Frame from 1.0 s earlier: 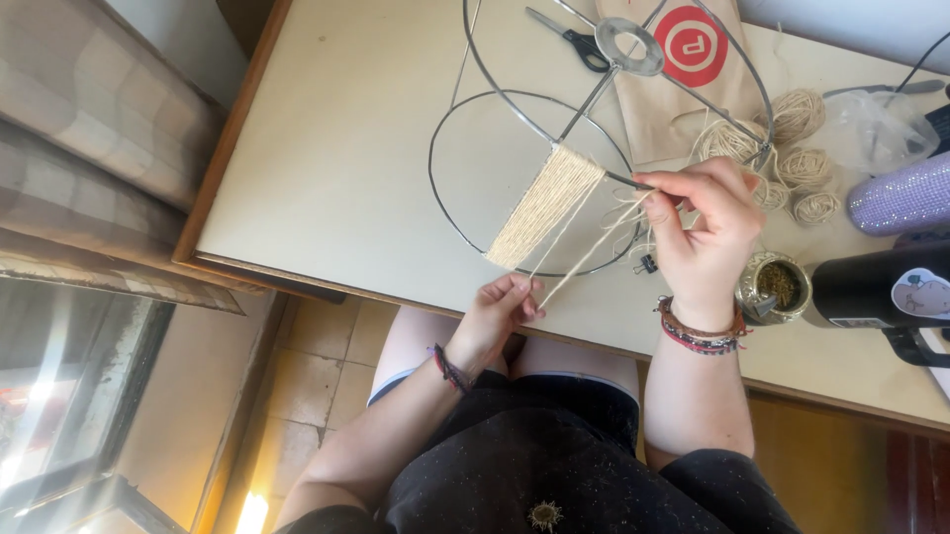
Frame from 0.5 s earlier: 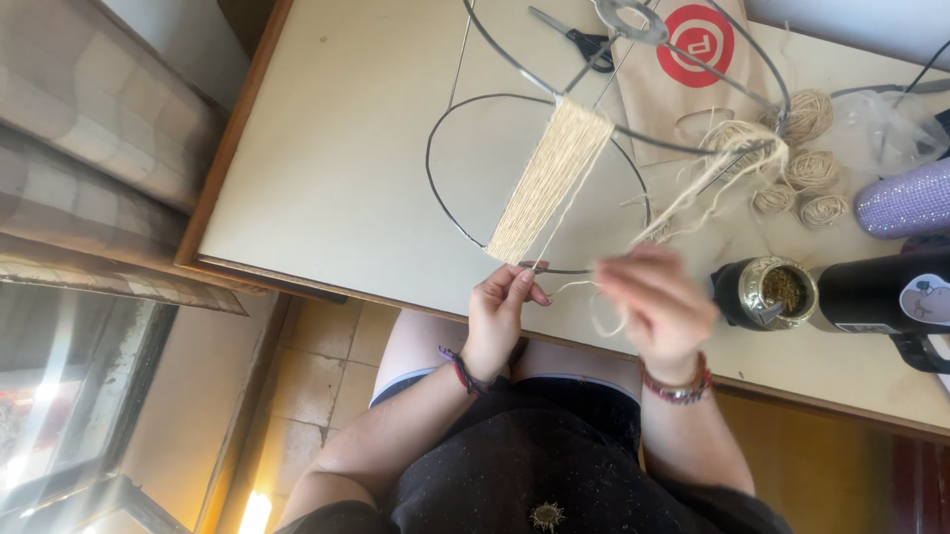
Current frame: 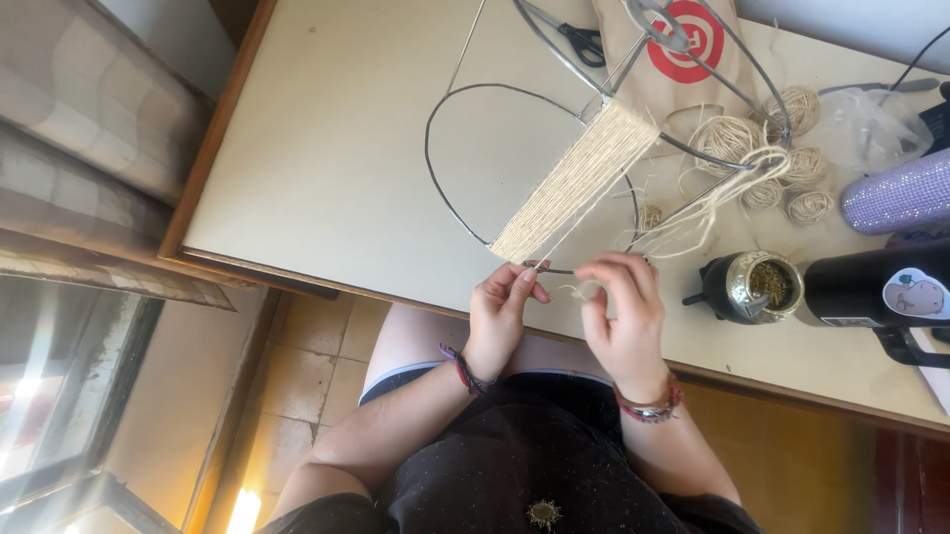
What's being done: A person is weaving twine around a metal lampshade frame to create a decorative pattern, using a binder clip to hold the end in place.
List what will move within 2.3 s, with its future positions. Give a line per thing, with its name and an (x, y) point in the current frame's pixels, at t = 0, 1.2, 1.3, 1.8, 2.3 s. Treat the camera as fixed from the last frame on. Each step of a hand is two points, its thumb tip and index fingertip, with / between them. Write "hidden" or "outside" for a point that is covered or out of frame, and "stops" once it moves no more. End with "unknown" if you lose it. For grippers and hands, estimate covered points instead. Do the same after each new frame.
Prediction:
metal lampshade frame with woven twine: (594, 126) (578, 126) (574, 128) (574, 138) (567, 139)
black binder clip: hidden hidden (632, 270) (646, 231) (579, 209)
loose strand of cream twine: (573, 291) (557, 270) (545, 273) (544, 286) (542, 287)
left hand: (532, 267)/(547, 275) (517, 271)/(530, 279) (516, 272)/(529, 280) (516, 287)/(521, 299) (514, 289)/(520, 297)
right hand: (604, 286)/(579, 274) (628, 280)/(630, 271) (632, 274)/(636, 264) (667, 234)/(668, 226) (591, 206)/(616, 187)

